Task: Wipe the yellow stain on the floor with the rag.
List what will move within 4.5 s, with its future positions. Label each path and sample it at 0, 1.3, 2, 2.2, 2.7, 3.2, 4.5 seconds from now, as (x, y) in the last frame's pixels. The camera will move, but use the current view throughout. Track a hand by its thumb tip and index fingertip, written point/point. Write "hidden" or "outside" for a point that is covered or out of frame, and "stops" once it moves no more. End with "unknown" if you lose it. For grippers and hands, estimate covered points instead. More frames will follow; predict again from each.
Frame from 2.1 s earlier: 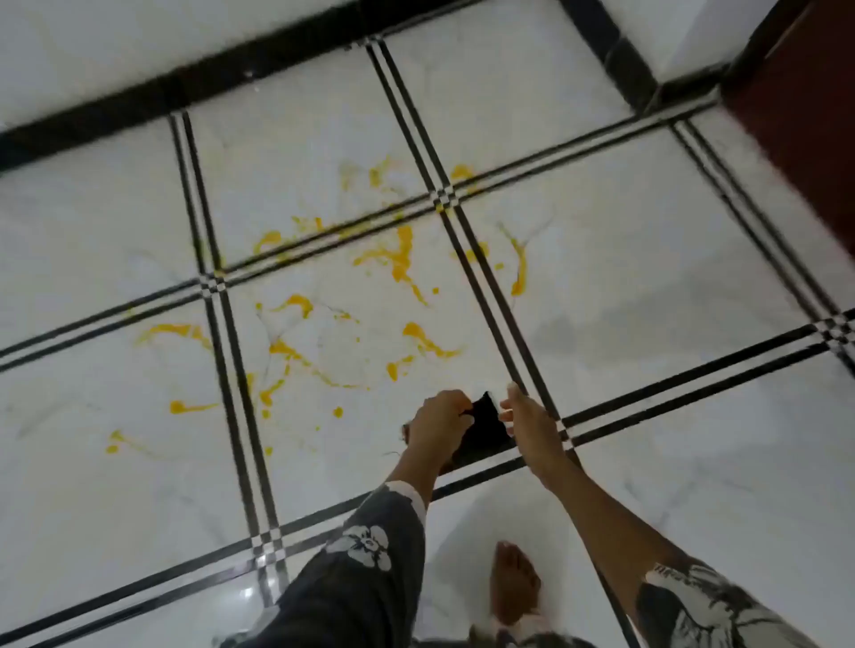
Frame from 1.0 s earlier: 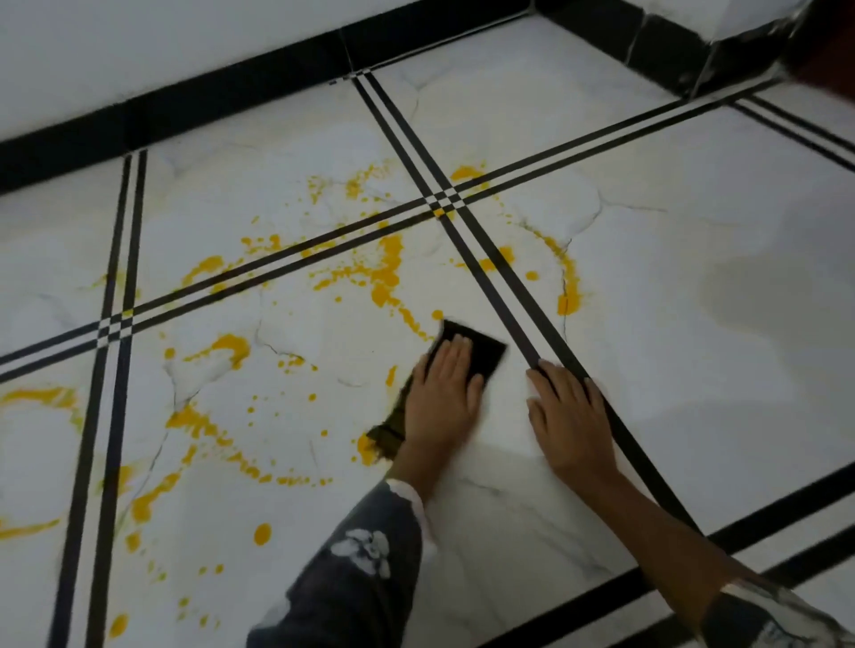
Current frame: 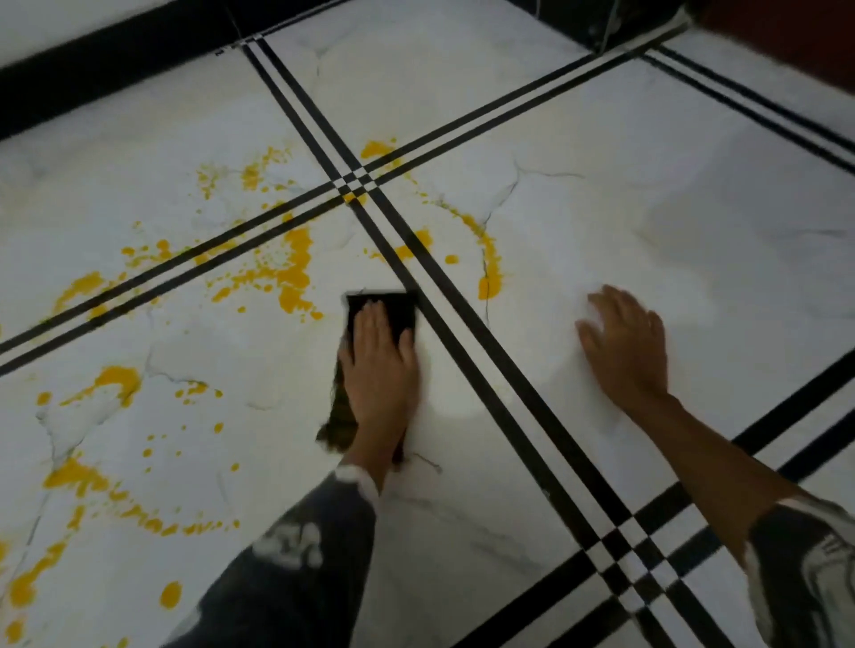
dark frayed rag: (373, 370) (399, 366) (301, 333) (359, 273) (353, 268) (413, 218) (394, 214)
left hand: (401, 330)/(372, 304) (434, 342)/(419, 326) (309, 289)/(273, 280) (389, 247)/(373, 221) (380, 237)/(360, 216) (444, 193)/(425, 169) (421, 193)/(403, 173)
right hand: (586, 324)/(596, 297) (456, 290)/(469, 261) (413, 273)/(435, 258) (423, 280)/(437, 256) (424, 271)/(439, 258) (511, 206)/(527, 184) (448, 184)/(454, 161)

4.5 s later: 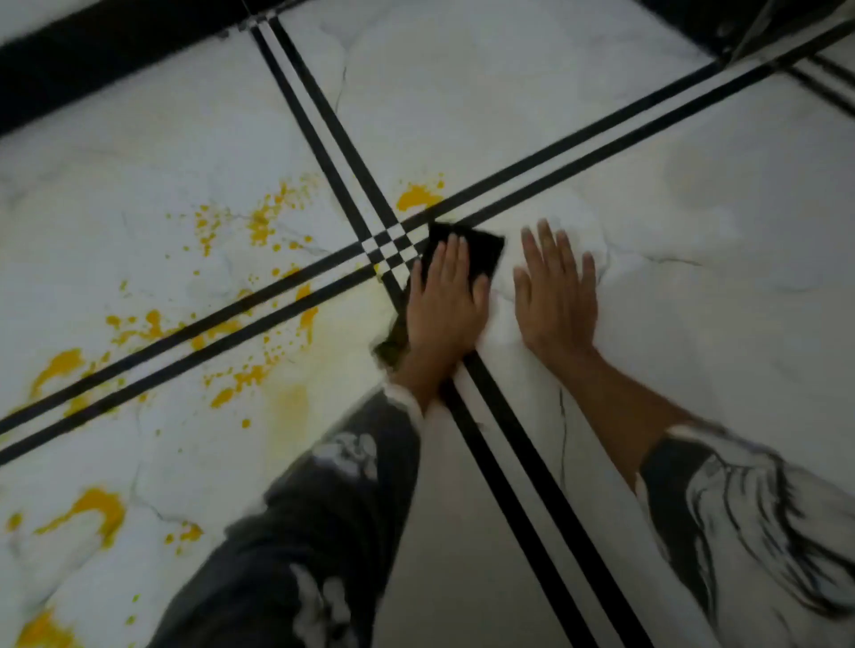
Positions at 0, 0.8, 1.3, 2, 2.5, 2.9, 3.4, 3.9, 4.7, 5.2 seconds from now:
dark frayed rag: (441, 291) (446, 253) (453, 212) (362, 240) (355, 333) (315, 402) (241, 581) outside (431, 506) (407, 500)
left hand: (479, 271)/(455, 235) (488, 228)/(464, 193) (491, 190)/(474, 156) (386, 206)/(355, 183) (387, 297)/(355, 271) (338, 360)/(305, 332) (255, 526)/(216, 490) (246, 606)/(195, 585) (388, 462)/(410, 425) (265, 463)/(224, 438)
right hand: (519, 267)/(527, 229) (504, 255)/(520, 227) (504, 248)/(520, 215) (502, 248)/(519, 210) (506, 251)/(520, 210) (490, 347)/(510, 306) (407, 474)/(428, 420) (391, 495)/(408, 437) (516, 417)/(534, 369) (373, 481)/(392, 406)

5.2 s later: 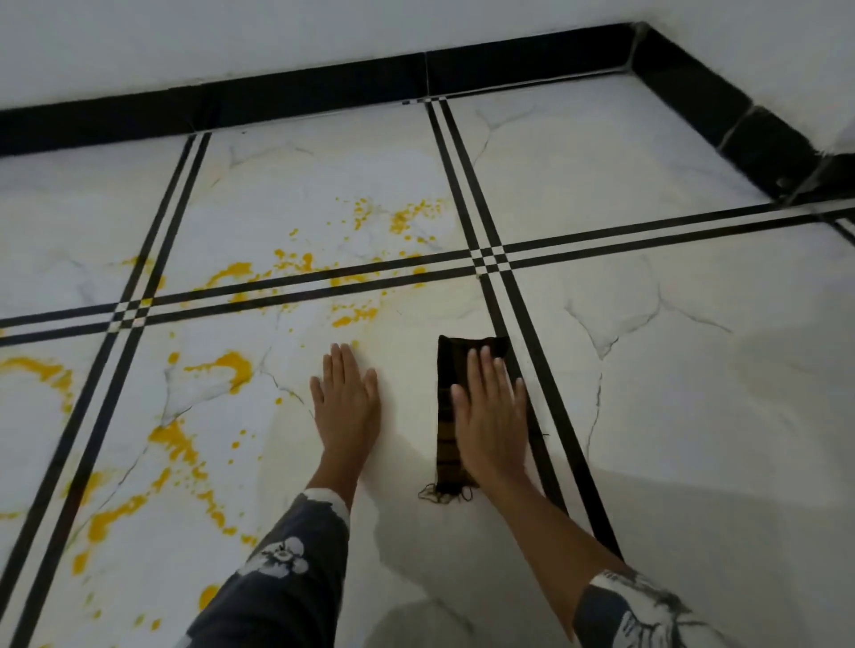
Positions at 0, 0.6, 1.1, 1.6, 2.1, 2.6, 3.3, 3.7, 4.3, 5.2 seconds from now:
dark frayed rag: (470, 414) (452, 386) (439, 326) (407, 335) (411, 369) (399, 316) (453, 352) (450, 296) (452, 271) (477, 262)
left hand: (366, 368)/(342, 344) (365, 364)/(336, 339) (331, 342)/(288, 329) (332, 340)/(289, 328) (319, 342)/(289, 328) (326, 346)/(289, 329) (368, 312)/(349, 286) (394, 292)/(371, 274) (395, 295)/(372, 277) (434, 242)/(419, 224)
right hand: (458, 382)/(475, 351) (404, 376)/(403, 349) (400, 301)/(404, 276) (364, 327)/(358, 312) (369, 372)/(355, 353) (360, 305)/(352, 277) (425, 317)/(429, 310) (417, 285)/(409, 265) (424, 250)/(428, 234) (454, 237)/(454, 231)

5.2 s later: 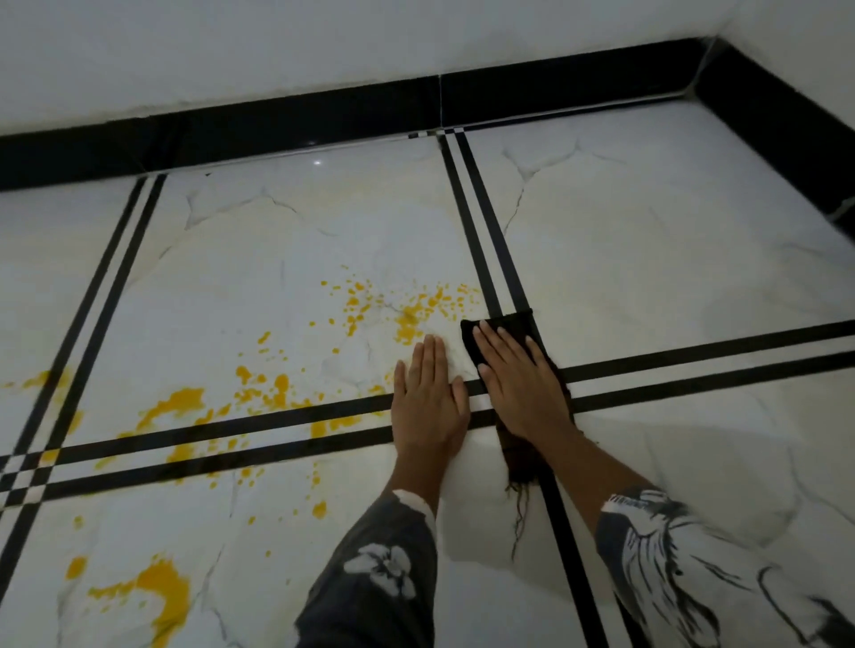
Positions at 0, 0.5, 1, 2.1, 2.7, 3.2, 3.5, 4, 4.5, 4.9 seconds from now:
dark frayed rag: (516, 391) (521, 316) (503, 353) (470, 368) (478, 324) (486, 342) (395, 305) (394, 312) (372, 330) (366, 384)
left hand: (458, 376)/(435, 334) (459, 373)/(432, 336) (461, 373)/(433, 333) (508, 347)/(476, 312) (507, 306)/(488, 276) (516, 319)/(491, 288) (417, 287)/(395, 263) (416, 293)/(401, 265) (397, 309)/(377, 281) (385, 364)/(360, 337)
right hand: (484, 360)/(481, 338) (492, 292)/(484, 263) (464, 325)/(459, 298) (550, 356)/(568, 318) (551, 357)/(569, 318) (550, 356)/(566, 316) (550, 354)/(566, 314) (446, 353)/(451, 314) stops

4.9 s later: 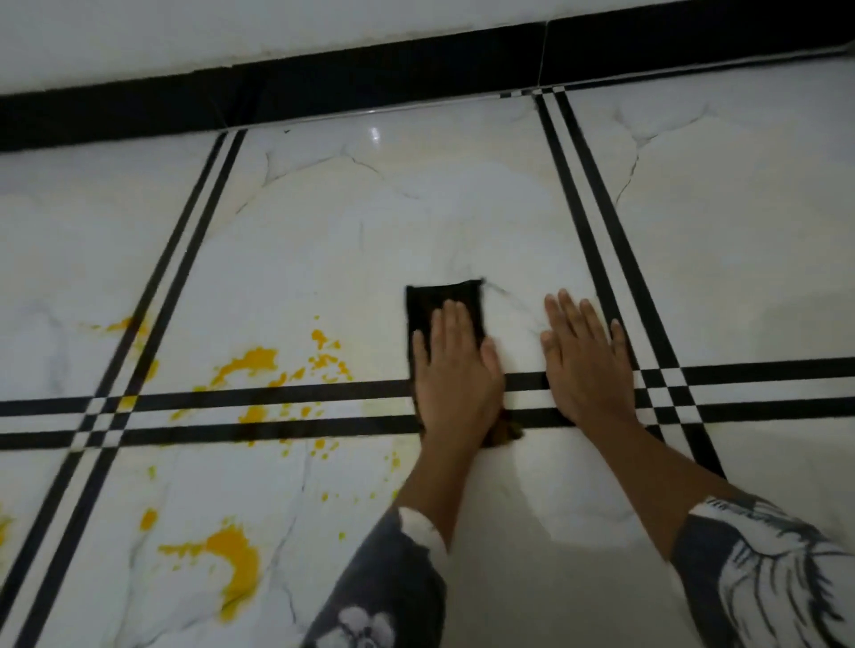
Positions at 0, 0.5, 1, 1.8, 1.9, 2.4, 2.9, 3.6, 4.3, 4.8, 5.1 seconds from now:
dark frayed rag: (453, 361) (455, 450) (439, 577) outside outside outside hidden hidden hidden hidden outside
left hand: (480, 340)/(449, 308) (491, 423)/(461, 377) (486, 549)/(452, 478) outside outside (493, 621)/(553, 640) unknown
right hand: (548, 332)/(553, 292) (550, 372)/(565, 335) (548, 503)/(567, 445) outside/(579, 624) outside/(583, 625) (628, 559)/(622, 495) unknown

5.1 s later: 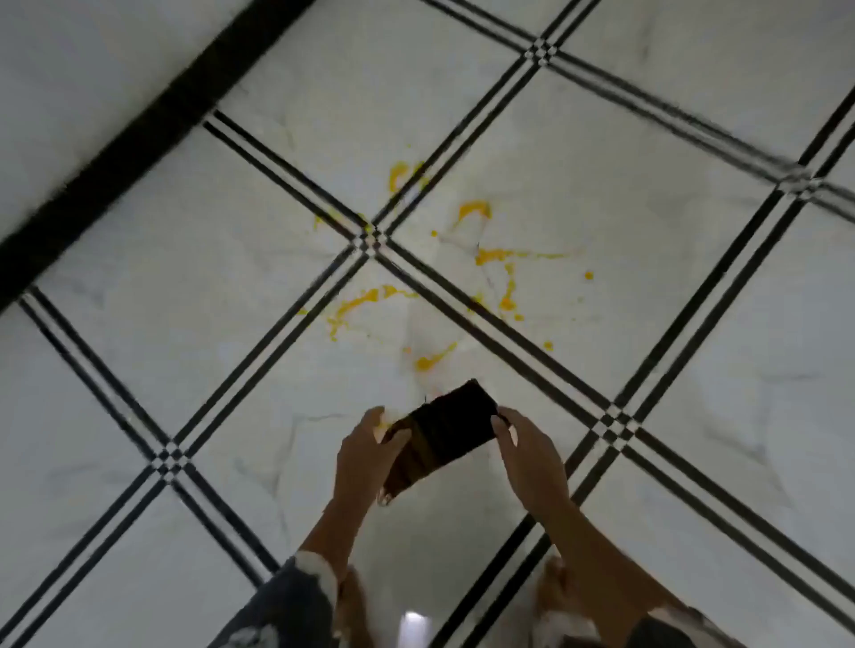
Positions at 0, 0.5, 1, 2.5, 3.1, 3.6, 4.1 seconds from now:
dark frayed rag: (438, 434) (378, 423) (368, 392) (487, 358) (488, 388) (490, 358) (492, 368)
left hand: (398, 428)/(386, 411) (398, 406)/(380, 385) (382, 369)/(358, 351) (516, 352)/(514, 325) (483, 340)/(475, 317) (435, 341)/(431, 313) (440, 327)/(437, 301)
right hand: (496, 417)/(496, 407) (452, 361)/(469, 336) (460, 384)/(473, 359) (565, 349)/(587, 328) (547, 354)/(568, 335) (457, 346)/(474, 317) (469, 361)/(467, 331)

